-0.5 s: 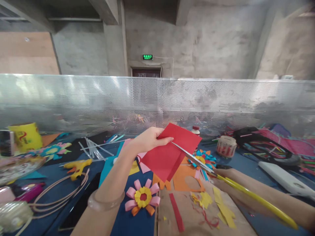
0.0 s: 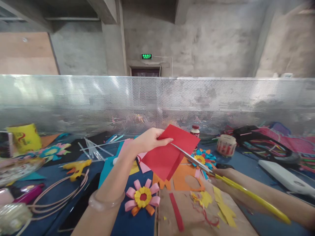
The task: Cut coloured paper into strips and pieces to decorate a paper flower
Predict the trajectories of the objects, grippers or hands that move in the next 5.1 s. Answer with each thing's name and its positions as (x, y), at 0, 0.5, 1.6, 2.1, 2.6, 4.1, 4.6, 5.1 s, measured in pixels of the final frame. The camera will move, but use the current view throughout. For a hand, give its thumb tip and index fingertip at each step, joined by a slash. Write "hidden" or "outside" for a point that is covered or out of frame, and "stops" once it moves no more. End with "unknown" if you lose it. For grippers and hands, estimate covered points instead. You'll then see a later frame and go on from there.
red paper sheet: (168, 151) (162, 142) (165, 140) (148, 128) (153, 130) (197, 159) (153, 123) (149, 121)
scissors with yellow and red handles: hidden (212, 172) (196, 135) (192, 172) hidden hidden (183, 144) (170, 167)
red paper strip: hidden (171, 156) (175, 159) (185, 209) (184, 231) stops
left hand: (173, 140)/(173, 142) (165, 132)/(165, 135) (167, 132)/(167, 133) (149, 121)/(150, 121) (154, 123)/(155, 124) (199, 145)/(199, 145) (150, 115)/(152, 117) (142, 115)/(143, 114)

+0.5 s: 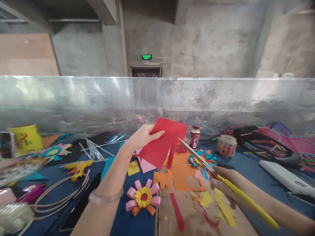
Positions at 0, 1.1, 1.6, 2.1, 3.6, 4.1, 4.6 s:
red paper sheet: (162, 142) (165, 141) (148, 129) (153, 130) (197, 159) (153, 123) (150, 121)
scissors with yellow and red handles: (213, 172) (196, 135) (193, 172) hidden hidden (184, 144) (171, 167)
red paper strip: (171, 156) (175, 159) (185, 208) (185, 230) stops
left hand: (165, 133)/(165, 135) (168, 132)/(168, 134) (150, 121)/(151, 122) (154, 123)/(155, 124) (199, 145)/(199, 145) (150, 116)/(152, 117) (142, 115)/(144, 114)
right hand: (208, 179)/(211, 181) (178, 141)/(186, 143) (185, 176)/(190, 178) unknown

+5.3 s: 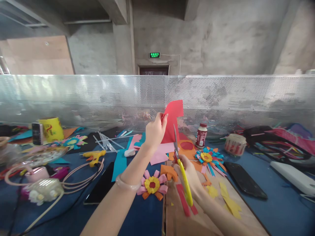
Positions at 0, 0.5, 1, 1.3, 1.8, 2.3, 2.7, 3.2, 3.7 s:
right hand: (174, 165)/(173, 160) (175, 165)/(173, 160) (175, 164)/(173, 160) (175, 164)/(173, 160) (176, 165)/(174, 162) (176, 164)/(177, 165) (176, 163)/(180, 168) (177, 163)/(180, 167) (172, 161)/(175, 166)

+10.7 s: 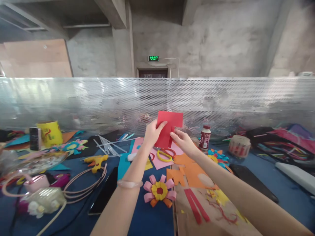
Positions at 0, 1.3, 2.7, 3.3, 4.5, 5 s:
red paper sheet: (166, 128) (148, 179) stops
scissors with yellow and red handles: (162, 153) (162, 153) (167, 148) (177, 140) (198, 169) (200, 180)
red paper strip: (171, 138) (187, 183) hidden (188, 155) (170, 145) (171, 148)
left hand: (165, 121)/(166, 121) (157, 159)/(155, 155) (158, 145)/(159, 145) (185, 148)/(177, 155) (172, 144)/(168, 145) (172, 145)/(169, 146)
right hand: (172, 131)/(166, 133) (185, 184)/(186, 185) (172, 134)/(172, 133) (193, 141)/(191, 141) (195, 179)/(196, 180) (205, 186)/(205, 193)

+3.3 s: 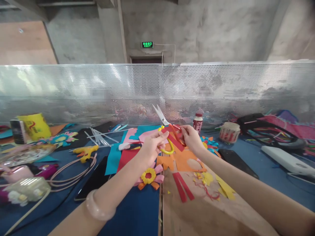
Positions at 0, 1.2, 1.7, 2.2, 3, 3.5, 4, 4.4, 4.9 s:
scissors with yellow and red handles: (166, 128) (186, 154) (186, 164) (186, 171) stops
red paper strip: (176, 142) (155, 131) (154, 133) (155, 135) (159, 137) stops
left hand: (170, 134)/(162, 141) (157, 130)/(153, 132) (156, 130)/(153, 132) (156, 133)/(153, 133) (159, 137)/(156, 136) stops
right hand: (181, 128)/(180, 128) (180, 163)/(181, 164) (187, 168)/(187, 175) (178, 173)/(184, 180) (180, 173)/(185, 178) (181, 172)/(184, 178) (181, 172)/(186, 178) (179, 172)/(183, 177) (180, 171)/(182, 177)

